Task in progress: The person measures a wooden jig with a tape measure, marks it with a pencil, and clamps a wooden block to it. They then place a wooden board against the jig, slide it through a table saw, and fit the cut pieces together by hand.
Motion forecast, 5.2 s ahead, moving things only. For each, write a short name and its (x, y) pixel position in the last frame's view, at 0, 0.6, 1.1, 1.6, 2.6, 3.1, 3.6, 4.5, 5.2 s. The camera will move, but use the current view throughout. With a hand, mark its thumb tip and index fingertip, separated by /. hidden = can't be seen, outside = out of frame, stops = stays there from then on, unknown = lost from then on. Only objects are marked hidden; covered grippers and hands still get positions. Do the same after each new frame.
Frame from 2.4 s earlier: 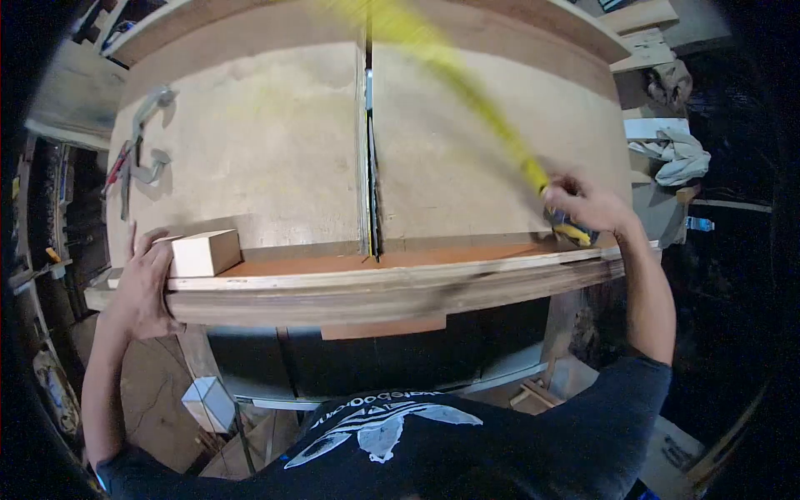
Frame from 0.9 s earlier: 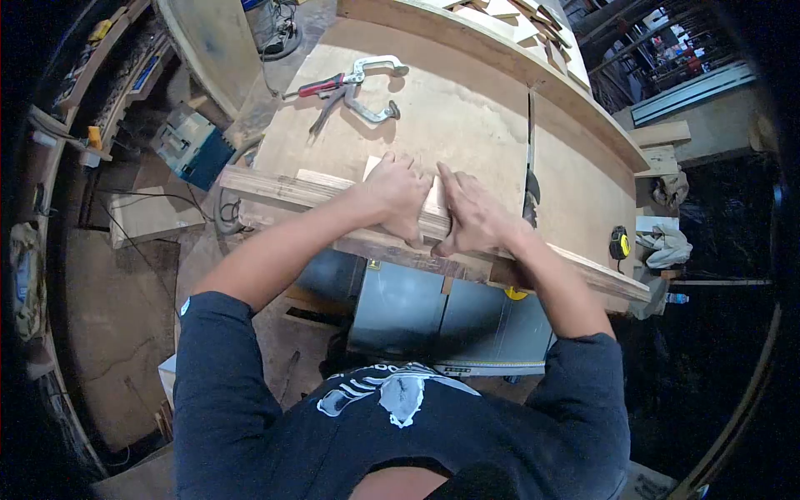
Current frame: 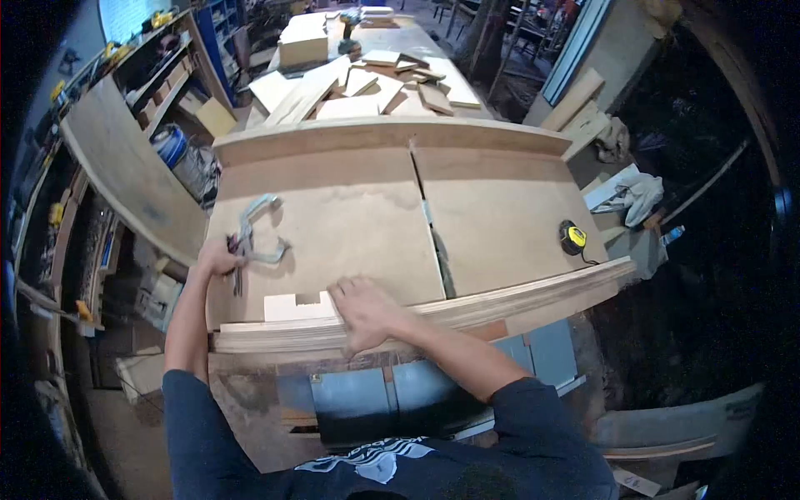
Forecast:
metal locking C-clamp: (245, 240) (207, 272) (304, 331) (320, 350) (301, 338) (307, 345) (311, 340) (306, 361) (312, 372)
left hand: (245, 263)/(232, 249) (205, 257)/(189, 242) (313, 323)/(291, 319) (343, 363)/(308, 324) (320, 361)/(273, 308) (323, 386)/(292, 313) (338, 340)/(331, 318) (310, 353)/(306, 355) (320, 365)/(320, 368)

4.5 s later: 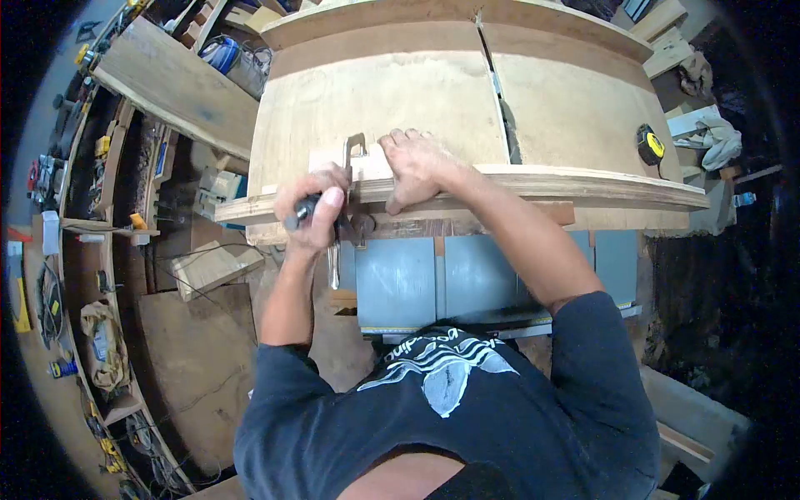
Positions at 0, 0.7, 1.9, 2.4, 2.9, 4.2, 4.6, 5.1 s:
metal locking C-clamp: (338, 204) (343, 220) (346, 212) (346, 219) (345, 205) (337, 215) (336, 219) (342, 207)
left hand: (341, 190)/(337, 195) (351, 206)/(352, 212) (349, 189)/(353, 196) (345, 185)/(349, 195) (349, 192)/(353, 198) (364, 320)/(283, 221) (352, 245)/(308, 205) (360, 243)/(301, 204)
right hand: (397, 202)/(390, 142) (397, 206)/(392, 148) (370, 245)/(379, 226) (374, 225)/(382, 217) (374, 236)/(380, 217) (346, 225)/(332, 187) (383, 191)/(355, 143) (352, 159)/(344, 149)

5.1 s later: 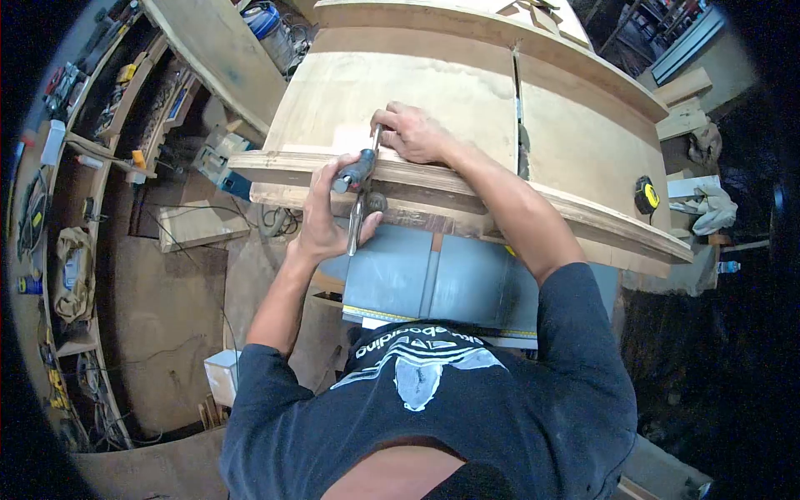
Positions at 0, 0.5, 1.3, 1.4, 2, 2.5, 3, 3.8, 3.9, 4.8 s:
yellow and black tape measure: (646, 195) (646, 195) (646, 195) (646, 195) (646, 195) (646, 195) (646, 190) (383, 171) (384, 172) (599, 188)
metal locking C-clamp: (364, 177) (367, 164) (369, 162) (379, 153) (377, 158) (366, 157) (367, 158) (337, 169) (337, 167) (375, 148)
left hand: (374, 213)/(337, 158) (389, 206)/(351, 137) (383, 171)/(372, 139) (380, 166)/(370, 141) (389, 174)/(371, 141) (356, 175)/(339, 142) (375, 176)/(349, 143) (371, 180)/(351, 149) (371, 180)/(351, 149) (370, 172)/(348, 139)
right hand: (380, 139)/(375, 128) (384, 125)/(378, 117) (389, 128)/(385, 118) (392, 127)/(386, 114) (412, 148)/(410, 140) (588, 131)/(592, 111) (636, 191)/(641, 178) (401, 201)/(371, 131) (398, 201)/(370, 133) (587, 188)/(573, 175)

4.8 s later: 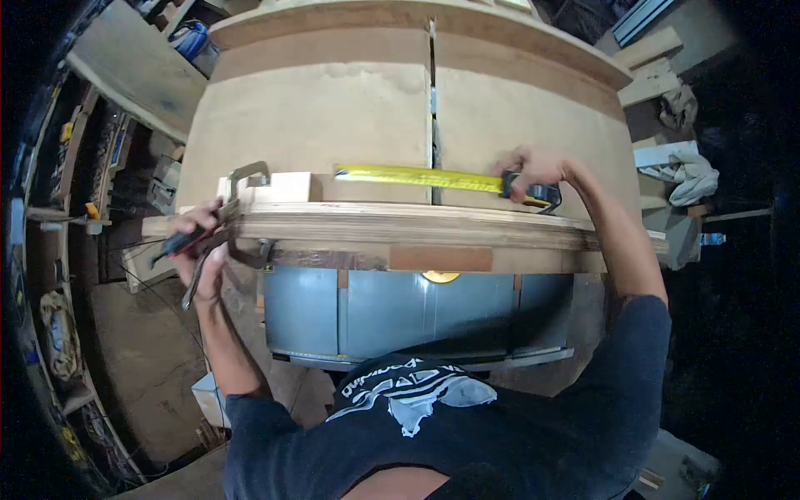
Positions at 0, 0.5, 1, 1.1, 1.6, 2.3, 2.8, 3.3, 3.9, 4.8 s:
yellow and black tape measure: (535, 191) (510, 187) stops
left hand: (222, 251)/(193, 223) (216, 259)/(190, 227) (214, 262)/(191, 229) (216, 261)/(191, 228) (216, 266)/(186, 232) (216, 268)/(187, 230) (219, 268)/(186, 227) (218, 267)/(191, 229) (219, 258)/(191, 233) (221, 258)/(190, 233)
right hand: (518, 195)/(501, 177) (501, 195)/(479, 203) stops

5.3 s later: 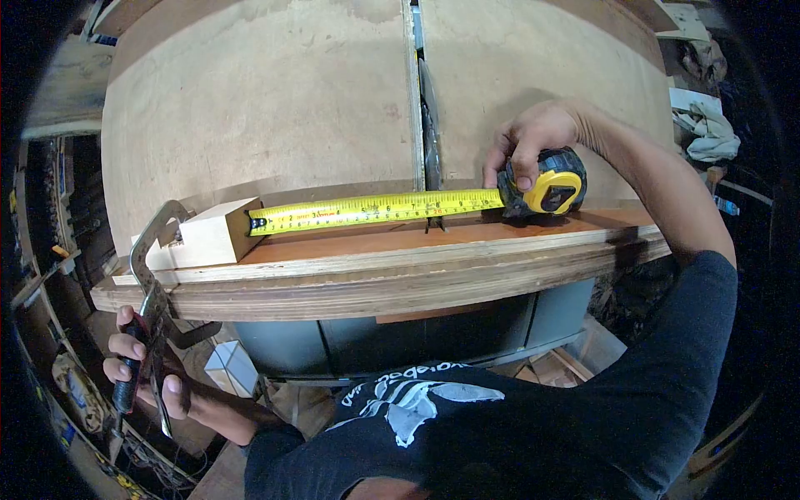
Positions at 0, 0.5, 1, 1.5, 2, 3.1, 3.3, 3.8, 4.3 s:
yellow and black tape measure: (546, 184) (563, 184) (589, 130) outside outside (614, 153) (606, 139) (626, 162) (623, 375)
metal locking C-clamp: (152, 304) (151, 318) (152, 325) (147, 326) (162, 336) (152, 310) stops
left hand: (170, 383)/(127, 364) (175, 385)/(127, 367) (174, 375)/(127, 364) (170, 384)/(128, 372) (157, 354)/(145, 332) (138, 243)/(142, 222) (149, 222)/(158, 216) (151, 227)/(154, 214) (97, 247)/(92, 228)
right hand: (530, 192)/(494, 202) (565, 198)/(522, 177) (578, 140)/(595, 90) (199, 464)/(108, 483) (157, 422)/(118, 426) (593, 173)/(615, 118) (594, 162)/(616, 110) (603, 162)/(635, 130) (652, 391)/(649, 369)

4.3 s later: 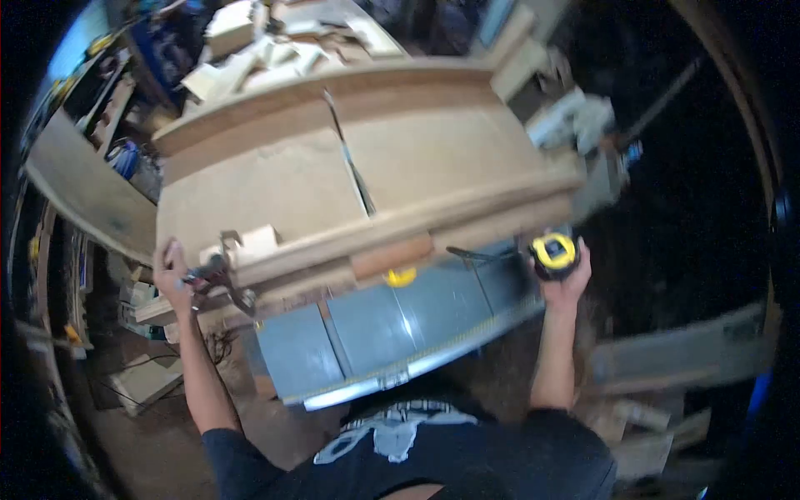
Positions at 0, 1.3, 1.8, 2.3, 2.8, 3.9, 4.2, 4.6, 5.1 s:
yellow and black tape measure: (554, 254) (529, 317) hidden hidden hidden hidden hidden hidden hidden
reddish-brown wooden beam: (609, 139) (609, 139) (609, 139) (609, 139) (609, 139) (609, 139) (609, 139) (606, 146) (603, 110)
left hand: (174, 247)/(170, 240) (525, 321)/(514, 315) (473, 297)/(465, 295) (474, 313)/(471, 320) (523, 264)/(518, 271) (536, 92)/(533, 94) (521, 102)/(518, 104) (530, 95)/(523, 95) (585, 112)/(576, 108)
right hand: (584, 241)/(559, 228) (537, 320)/(525, 320) (601, 316)/(599, 318) (583, 187)/(580, 187) (556, 166)/(555, 171) (524, 130)/(521, 132) (569, 113)/(567, 113) (597, 138)/(604, 145) (604, 133)/(610, 127)

